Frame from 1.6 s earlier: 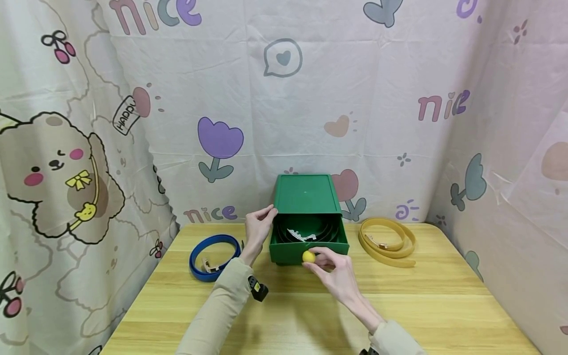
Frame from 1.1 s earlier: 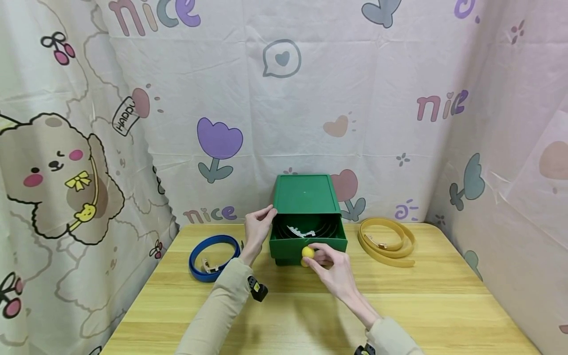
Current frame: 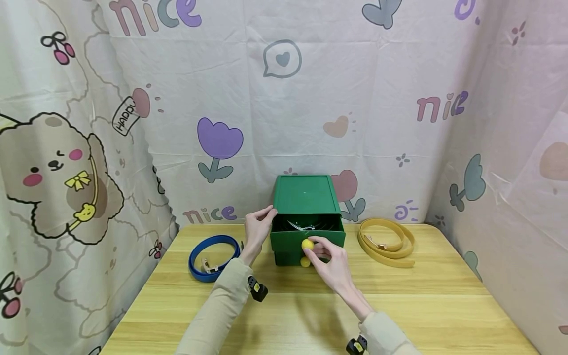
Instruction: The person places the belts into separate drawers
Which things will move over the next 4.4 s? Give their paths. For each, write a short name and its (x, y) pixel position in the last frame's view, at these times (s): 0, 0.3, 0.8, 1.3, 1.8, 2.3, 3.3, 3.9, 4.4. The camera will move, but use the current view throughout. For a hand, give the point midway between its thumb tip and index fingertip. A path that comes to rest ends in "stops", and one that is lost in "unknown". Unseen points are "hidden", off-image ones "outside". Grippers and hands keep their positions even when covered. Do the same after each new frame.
right hand: (301, 247) (301, 245) (300, 242) (300, 239) (301, 236) (300, 233) (299, 230) stops

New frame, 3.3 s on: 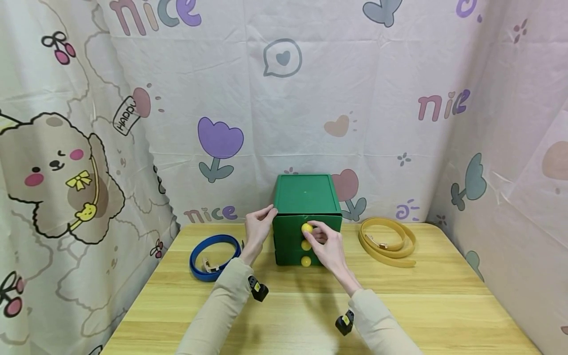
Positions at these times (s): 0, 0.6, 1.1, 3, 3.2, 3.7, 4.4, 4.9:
right hand: (300, 230) (300, 228) (300, 227) (300, 227) (300, 228) (304, 243) (300, 248) (301, 247)

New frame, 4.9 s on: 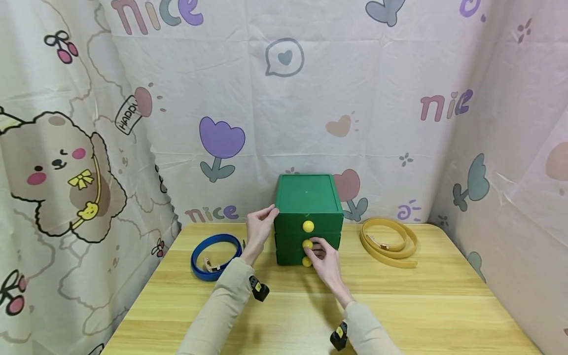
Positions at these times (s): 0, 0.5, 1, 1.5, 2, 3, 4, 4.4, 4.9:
right hand: (302, 247) (301, 247) (301, 249) (302, 252) (302, 254) (301, 261) (304, 268) stops

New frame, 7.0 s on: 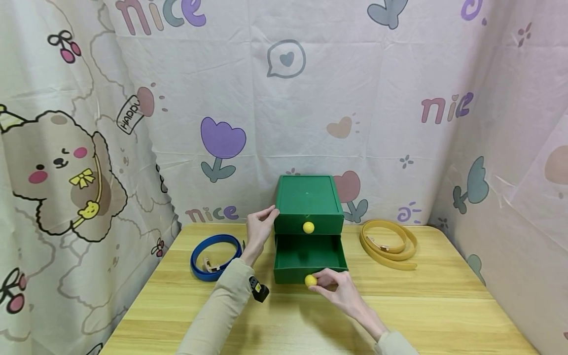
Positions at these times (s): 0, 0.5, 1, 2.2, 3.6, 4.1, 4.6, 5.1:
right hand: (307, 289) (306, 294) (307, 296) (307, 302) (307, 307) (313, 303) (355, 273) (377, 254)

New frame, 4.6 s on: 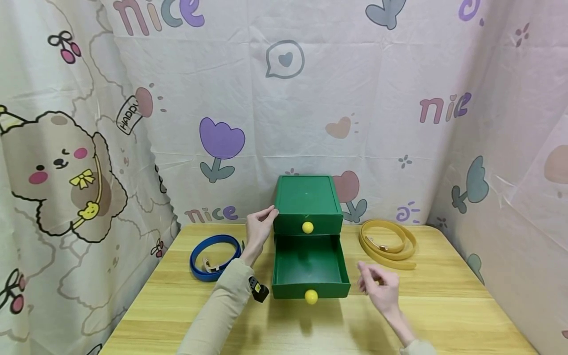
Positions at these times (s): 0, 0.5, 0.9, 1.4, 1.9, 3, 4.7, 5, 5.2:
right hand: (354, 272) (376, 254) (380, 255) (379, 252) (378, 255) (375, 262) (382, 258) stops

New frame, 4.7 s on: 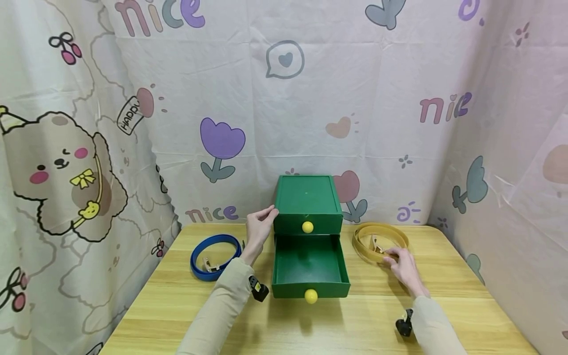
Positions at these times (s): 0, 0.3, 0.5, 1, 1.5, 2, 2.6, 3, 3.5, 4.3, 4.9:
coiled yellow belt: (381, 244) (381, 241) (381, 239) (380, 234) (379, 232) (379, 233) (386, 237) (381, 246) (358, 255) (330, 261) (317, 262)
right hand: (382, 258) (383, 256) (383, 254) (383, 251) (385, 252) (389, 257) (404, 263) (405, 273) (383, 277) (353, 279) (338, 275)

